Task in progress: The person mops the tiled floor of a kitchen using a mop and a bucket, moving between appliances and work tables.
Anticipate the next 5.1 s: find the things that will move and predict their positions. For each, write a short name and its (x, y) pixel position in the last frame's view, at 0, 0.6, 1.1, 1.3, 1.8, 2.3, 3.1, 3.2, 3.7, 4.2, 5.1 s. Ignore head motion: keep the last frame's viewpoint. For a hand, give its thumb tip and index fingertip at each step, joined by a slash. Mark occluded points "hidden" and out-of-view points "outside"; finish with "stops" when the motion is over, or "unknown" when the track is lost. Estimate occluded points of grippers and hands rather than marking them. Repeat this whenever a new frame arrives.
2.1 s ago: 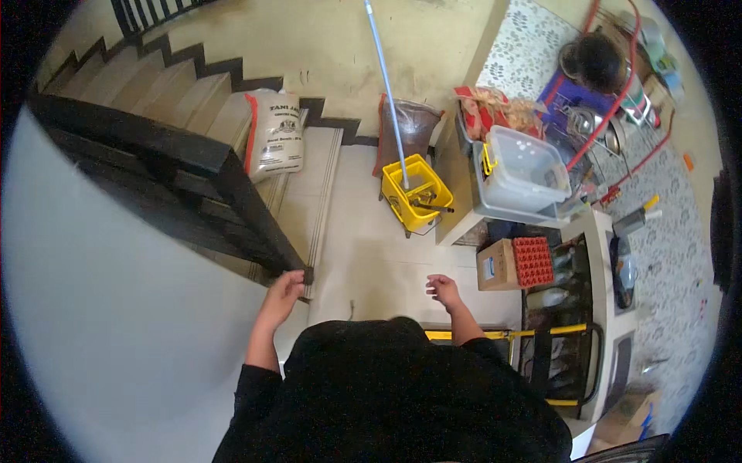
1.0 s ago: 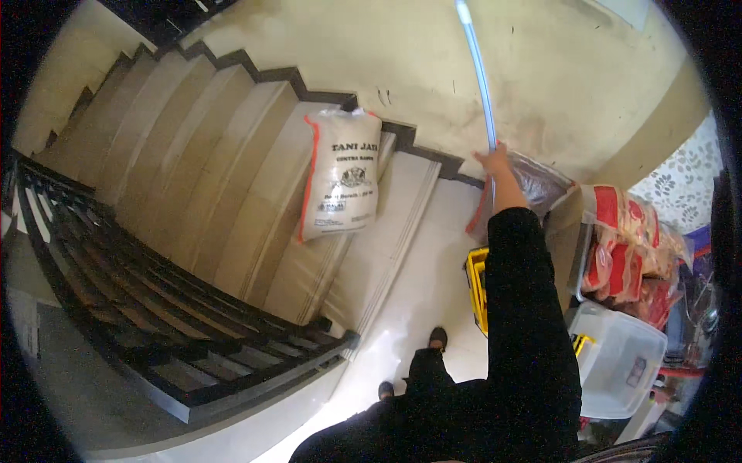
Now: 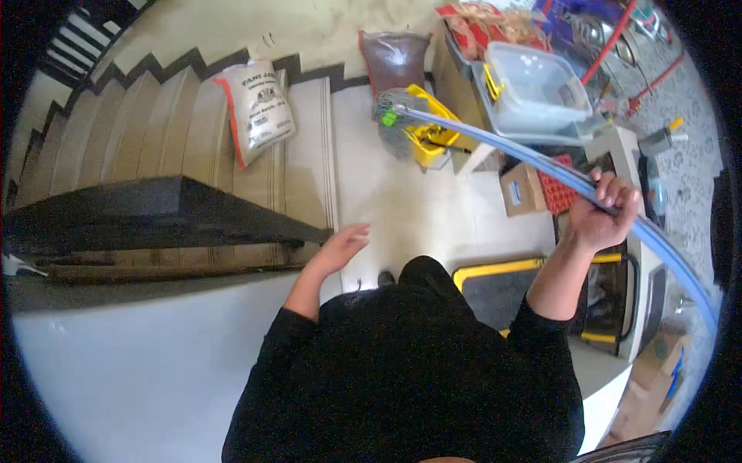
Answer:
blue-handled string mop: (522, 154) (481, 351) (459, 374) (458, 369) (465, 336) (444, 353) (437, 362) (437, 356) (450, 417) (446, 450) outside
left hand: (365, 242)/(366, 226) (461, 347)/(468, 335) (459, 428)/(459, 425) (453, 416)/(455, 412) (437, 318)/(441, 315) (438, 368)/(438, 371) (433, 372)/(442, 372) (424, 343)/(429, 340) (448, 439)/(453, 436) (450, 461)/(452, 459) outside
right hand: (636, 202)/(616, 212) (477, 379)/(480, 361) (500, 451)/(501, 442) (480, 449)/(480, 439) (449, 353)/(442, 361) (450, 413)/(442, 405) (444, 416)/(432, 426) (433, 388)/(424, 395) outside outside outside

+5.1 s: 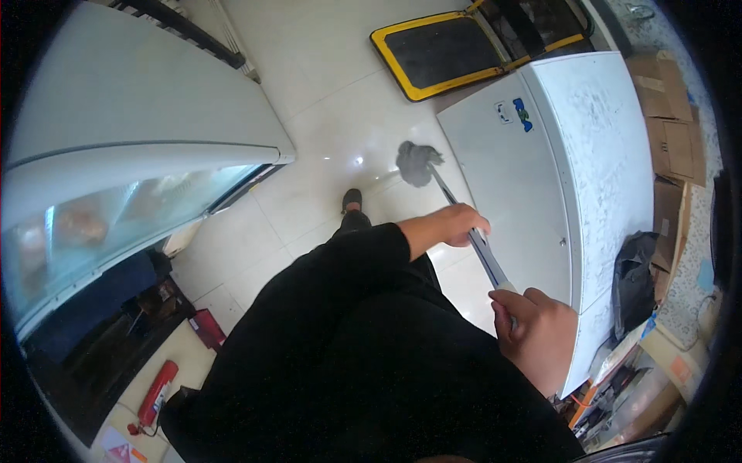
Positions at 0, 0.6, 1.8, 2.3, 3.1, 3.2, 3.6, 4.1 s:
blue-handled string mop: (464, 218) (470, 224) (331, 286) (304, 284) (294, 304) (301, 307) (251, 310) (343, 372)
left hand: (473, 235)/(483, 234) (469, 234)/(478, 227) (378, 300)/(387, 295) (350, 283)/(357, 279) (339, 299)/(347, 291) (347, 306)/(356, 300) (281, 294)/(278, 288) (368, 335)/(357, 324)
right hand: (506, 304)/(509, 292) (526, 333)/(537, 325) (416, 396)/(426, 393) (382, 362)/(397, 361) (356, 376)/(375, 373) (364, 391)/(385, 382) (298, 356)/(304, 351) (387, 426)/(398, 415)

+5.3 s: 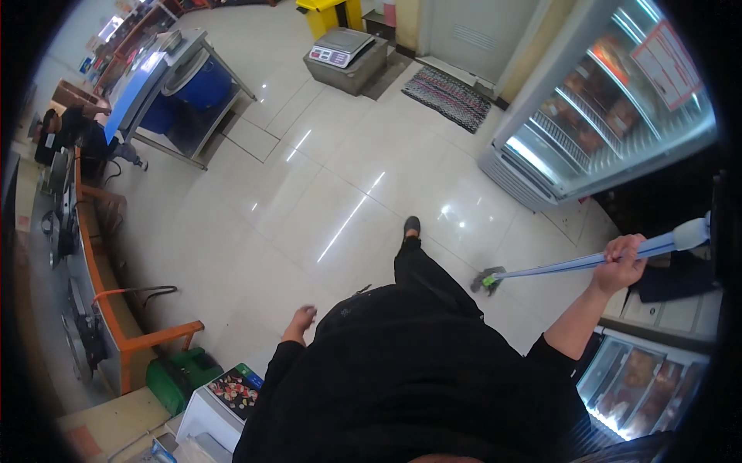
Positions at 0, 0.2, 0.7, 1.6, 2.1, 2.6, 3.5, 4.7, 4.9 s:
blue-handled string mop: (568, 265) (544, 172) outside outside outside outside outside outside outside
left hand: (318, 308)/(316, 306) (311, 262)/(310, 258) (315, 281)/(316, 288) (238, 72)/(238, 76) outside outside outside outside outside
right hand: (634, 239)/(629, 239) (641, 159)/(616, 148) outside outside outside outside outside outside outside

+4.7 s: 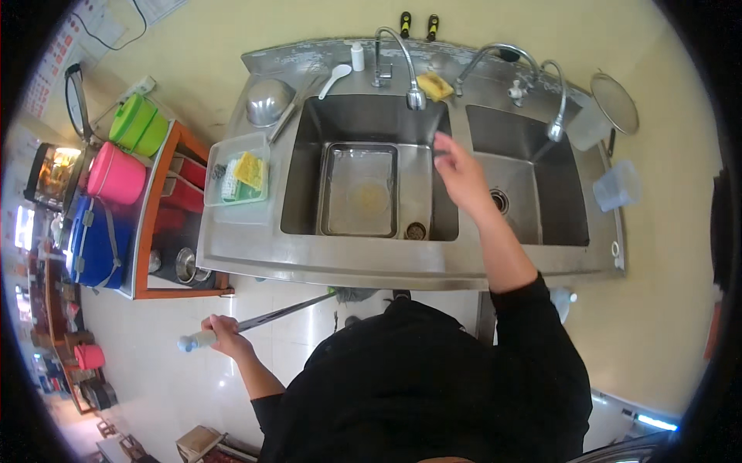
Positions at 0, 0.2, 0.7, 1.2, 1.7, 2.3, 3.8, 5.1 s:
blue-handled string mop: (261, 319) (267, 321) (277, 328) (281, 341) (279, 336) (279, 338) (245, 423) (270, 357)
flexible chrome gooseneck faucet: (400, 52) (403, 49) (390, 59) (386, 64) (392, 55) stops
left hand: (211, 315)/(218, 322) (220, 325)/(228, 330) (233, 341)/(244, 345) (238, 359)/(251, 362) (236, 356)/(247, 358) (237, 354)/(247, 356) (219, 431)/(225, 430) (230, 370)/(236, 374)
right hand: (440, 161)/(439, 135) (414, 116)/(420, 86) (406, 92)/(396, 91) (385, 85)/(385, 69) (405, 112)/(397, 112) (397, 117)/(386, 116) (293, 342)/(294, 344) (410, 111)/(395, 107)

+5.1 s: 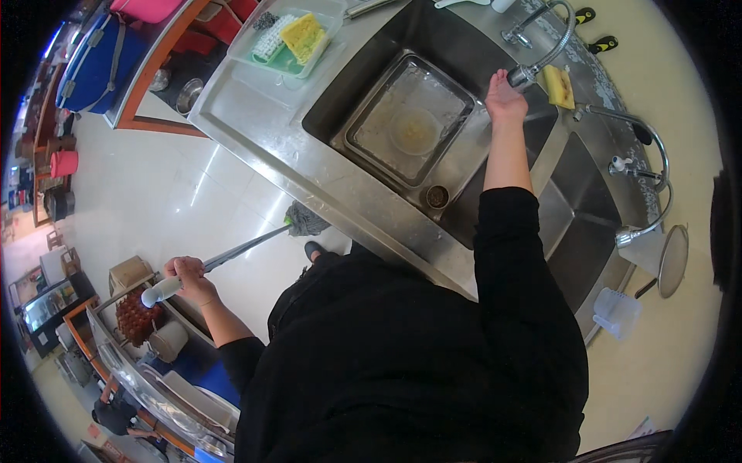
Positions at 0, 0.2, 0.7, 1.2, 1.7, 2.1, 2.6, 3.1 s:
blue-handled string mop: (223, 258) (216, 262) (188, 283) (169, 304) (179, 293) (200, 272) (207, 255) (210, 234)
flexible chrome gooseneck faucet: (556, 37) (556, 37) (556, 37) (556, 37) (556, 37) (556, 37) (570, 46) (554, 39)
left hand: (176, 260)/(181, 264) (171, 263)/(176, 267) (153, 278)/(157, 283) (143, 299)/(148, 299) (150, 288)/(155, 288) (157, 274)/(161, 278) (159, 265)/(170, 271) (166, 220)/(172, 232)
right hand: (515, 86)/(504, 70) (503, 87)/(494, 74) (307, 163)/(292, 167) (252, 242)/(252, 239) (253, 246)/(251, 242) (522, 95)/(529, 88) (529, 42)/(532, 30) (539, 99)/(540, 93)

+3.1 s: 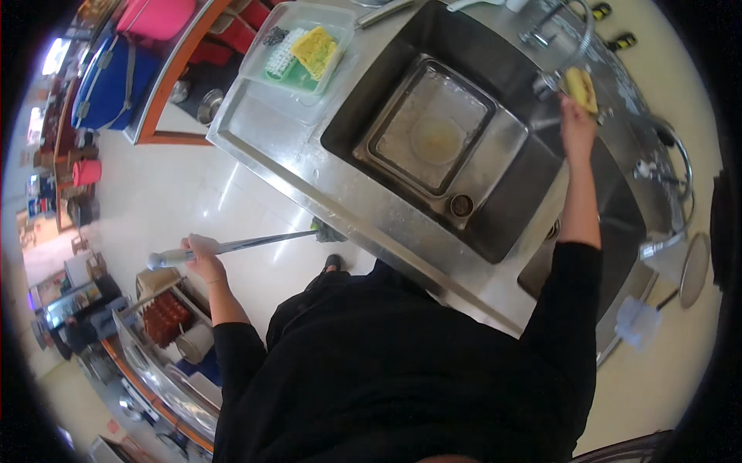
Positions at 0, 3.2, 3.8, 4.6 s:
blue-handled string mop: (236, 245) outside outside outside
left hand: (192, 233)/(198, 244) outside outside outside
right hand: (564, 105)/(564, 98) (348, 458)/(343, 453) outside outside

